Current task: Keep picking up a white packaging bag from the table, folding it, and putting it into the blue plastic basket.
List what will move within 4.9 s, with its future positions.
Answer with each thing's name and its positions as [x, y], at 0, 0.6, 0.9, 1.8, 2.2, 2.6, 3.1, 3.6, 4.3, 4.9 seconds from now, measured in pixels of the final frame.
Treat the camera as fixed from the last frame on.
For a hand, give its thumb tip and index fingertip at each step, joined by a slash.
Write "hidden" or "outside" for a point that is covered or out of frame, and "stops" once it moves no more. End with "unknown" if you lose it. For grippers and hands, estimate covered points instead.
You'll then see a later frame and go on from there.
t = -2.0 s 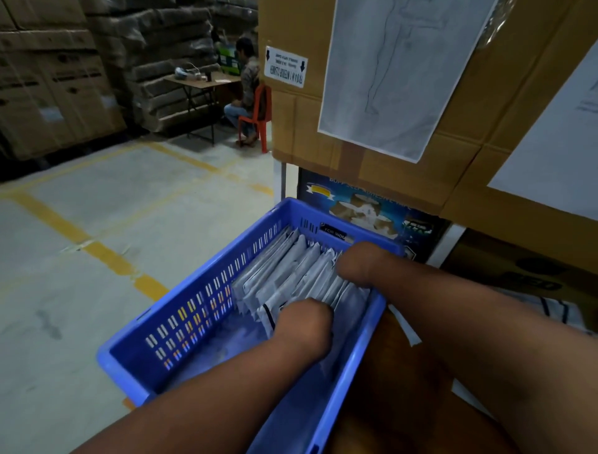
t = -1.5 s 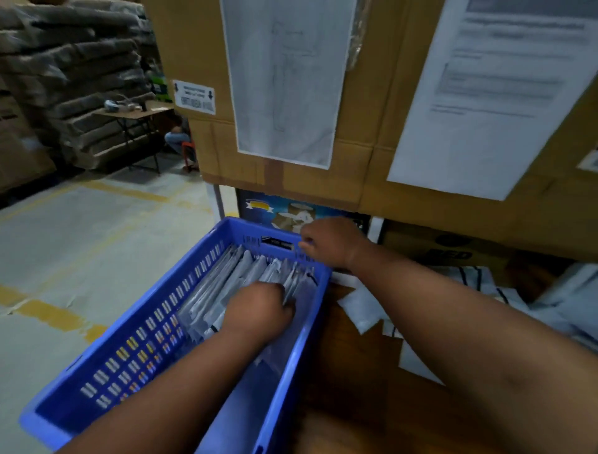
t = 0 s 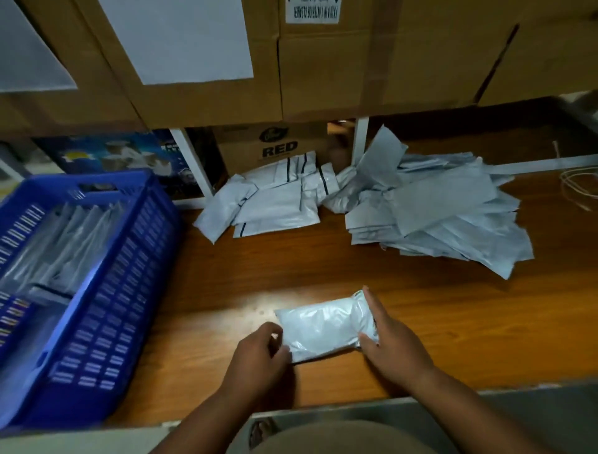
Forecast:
white packaging bag: [326, 327] [350, 338] [348, 339] [350, 335] [352, 334] [354, 333] [358, 326] [356, 326] [357, 324] [356, 329]
left hand: [286, 349]/[283, 336] [333, 376]/[315, 327] [320, 360]/[310, 314] [322, 345]/[315, 304] [323, 345]/[315, 304] [323, 342]/[313, 305] [346, 341]/[337, 299] [345, 340]/[334, 300] [365, 331]/[352, 294] [372, 333]/[351, 290]
right hand: [357, 334]/[367, 285] [326, 367]/[324, 317] [327, 361]/[328, 311] [324, 350]/[323, 305] [321, 349]/[322, 304] [325, 346]/[321, 304] [345, 345]/[344, 300] [343, 346]/[341, 301] [360, 341]/[356, 291] [351, 337]/[356, 287]

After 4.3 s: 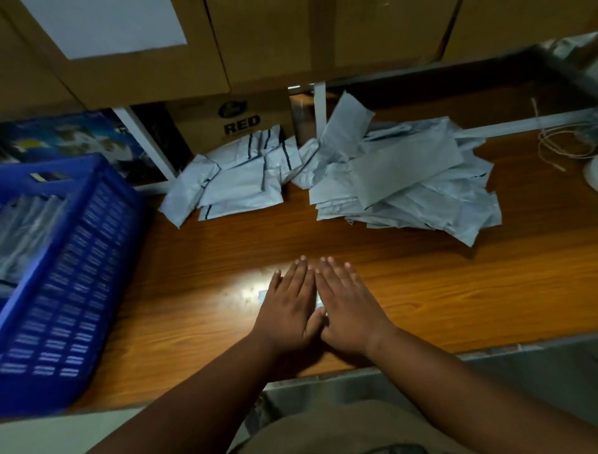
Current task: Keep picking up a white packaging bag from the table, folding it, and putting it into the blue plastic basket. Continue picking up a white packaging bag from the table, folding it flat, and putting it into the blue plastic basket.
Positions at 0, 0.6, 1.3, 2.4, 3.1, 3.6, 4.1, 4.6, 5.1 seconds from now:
white packaging bag: [316, 300] [317, 305] [307, 313] outside [95, 223] [93, 221] [94, 229] [98, 228] [58, 211]
left hand: [323, 306]/[313, 270] [331, 308]/[313, 267] [294, 315]/[276, 286] outside [72, 248]/[72, 241] [72, 239]/[71, 234] [64, 244]/[73, 235] [70, 229]/[71, 229] [65, 211]/[55, 218]
right hand: [318, 316]/[315, 267] [311, 313]/[318, 264] [311, 316]/[315, 285] outside [90, 189]/[94, 191] [101, 192]/[101, 194] [87, 209]/[90, 210] [97, 206]/[99, 206] [51, 191]/[58, 190]

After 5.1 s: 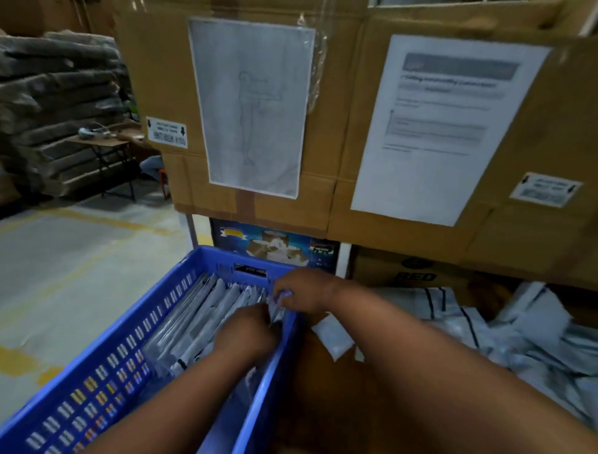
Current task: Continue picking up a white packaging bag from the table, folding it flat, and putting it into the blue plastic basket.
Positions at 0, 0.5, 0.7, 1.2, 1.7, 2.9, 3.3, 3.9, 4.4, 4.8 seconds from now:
white packaging bag: [335, 334] [335, 334] [335, 334] [360, 319] outside outside outside outside outside outside
left hand: [281, 321]/[267, 323] [381, 365]/[374, 350] [365, 361]/[357, 337] [353, 350]/[343, 327] outside outside outside outside outside outside
right hand: [279, 299]/[277, 297] [410, 386]/[403, 378] [405, 401]/[402, 386] [390, 384]/[383, 353] outside outside outside outside outside outside

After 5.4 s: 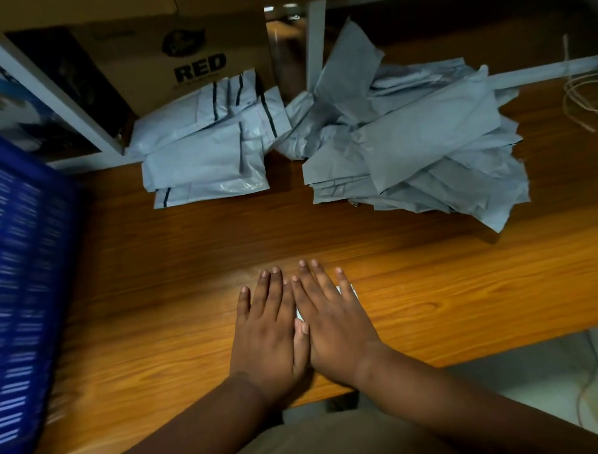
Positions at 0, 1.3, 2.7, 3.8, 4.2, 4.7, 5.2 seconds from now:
white packaging bag: [304, 316] [324, 319] outside outside outside outside [12, 240]
left hand: [300, 322]/[290, 281] [325, 322]/[303, 278] outside outside outside outside outside
right hand: [299, 318]/[297, 275] [325, 300]/[330, 258] outside outside outside outside outside

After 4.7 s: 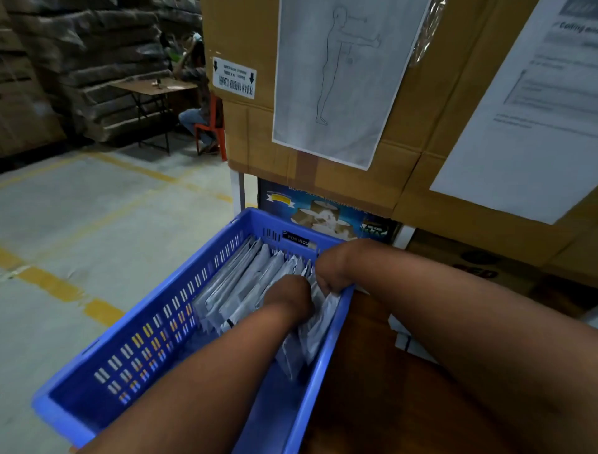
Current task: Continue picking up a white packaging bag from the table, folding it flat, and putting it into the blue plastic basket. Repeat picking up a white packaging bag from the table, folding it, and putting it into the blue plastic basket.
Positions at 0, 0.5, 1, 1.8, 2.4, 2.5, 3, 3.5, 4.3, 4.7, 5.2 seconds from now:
white packaging bag with black stripe: [439, 327] [439, 327] [439, 327] [439, 327] [439, 327] [439, 327] [450, 336] outside outside outside outside
white packaging bag with black stripe: [450, 361] [450, 361] [450, 361] [450, 361] [450, 361] [450, 361] [443, 363] [465, 389] stops
left hand: [303, 300]/[300, 298] [307, 311]/[302, 311] [317, 326]/[320, 297] [428, 346]/[420, 290] [449, 374]/[439, 342] [444, 363]/[444, 332] [430, 344]/[431, 323] outside outside outside outside
right hand: [338, 288]/[327, 290] [324, 284]/[323, 281] [343, 280]/[343, 286] [451, 340]/[456, 287] [510, 409]/[511, 368] [495, 385]/[494, 346] [477, 364]/[466, 338] outside outside outside outside

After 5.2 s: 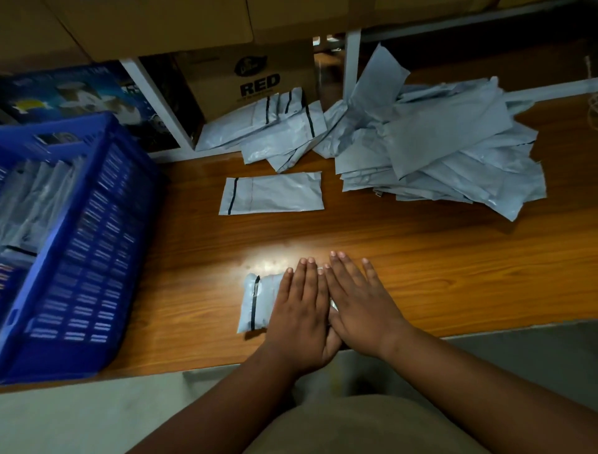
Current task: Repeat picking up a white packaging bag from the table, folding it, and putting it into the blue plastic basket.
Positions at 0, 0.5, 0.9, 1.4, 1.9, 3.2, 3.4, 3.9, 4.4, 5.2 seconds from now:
white packaging bag with black stripe: [294, 302] [293, 301] [292, 300] [295, 297] [296, 295] [294, 291] [293, 291] [295, 296] [275, 295] outside
left hand: [337, 322]/[321, 272] [337, 319]/[323, 269] [333, 315]/[324, 268] [306, 302]/[300, 263] [305, 301]/[298, 261] [280, 303]/[275, 263] [281, 304]/[275, 264] [290, 305]/[265, 257] [267, 297]/[256, 282] outside
right hand: [327, 305]/[328, 264] [327, 304]/[329, 264] [325, 297]/[328, 257] [305, 294]/[304, 259] [306, 295]/[306, 261] [282, 297]/[283, 261] [281, 295]/[282, 258] [306, 297]/[310, 253] [282, 289]/[279, 270] outside

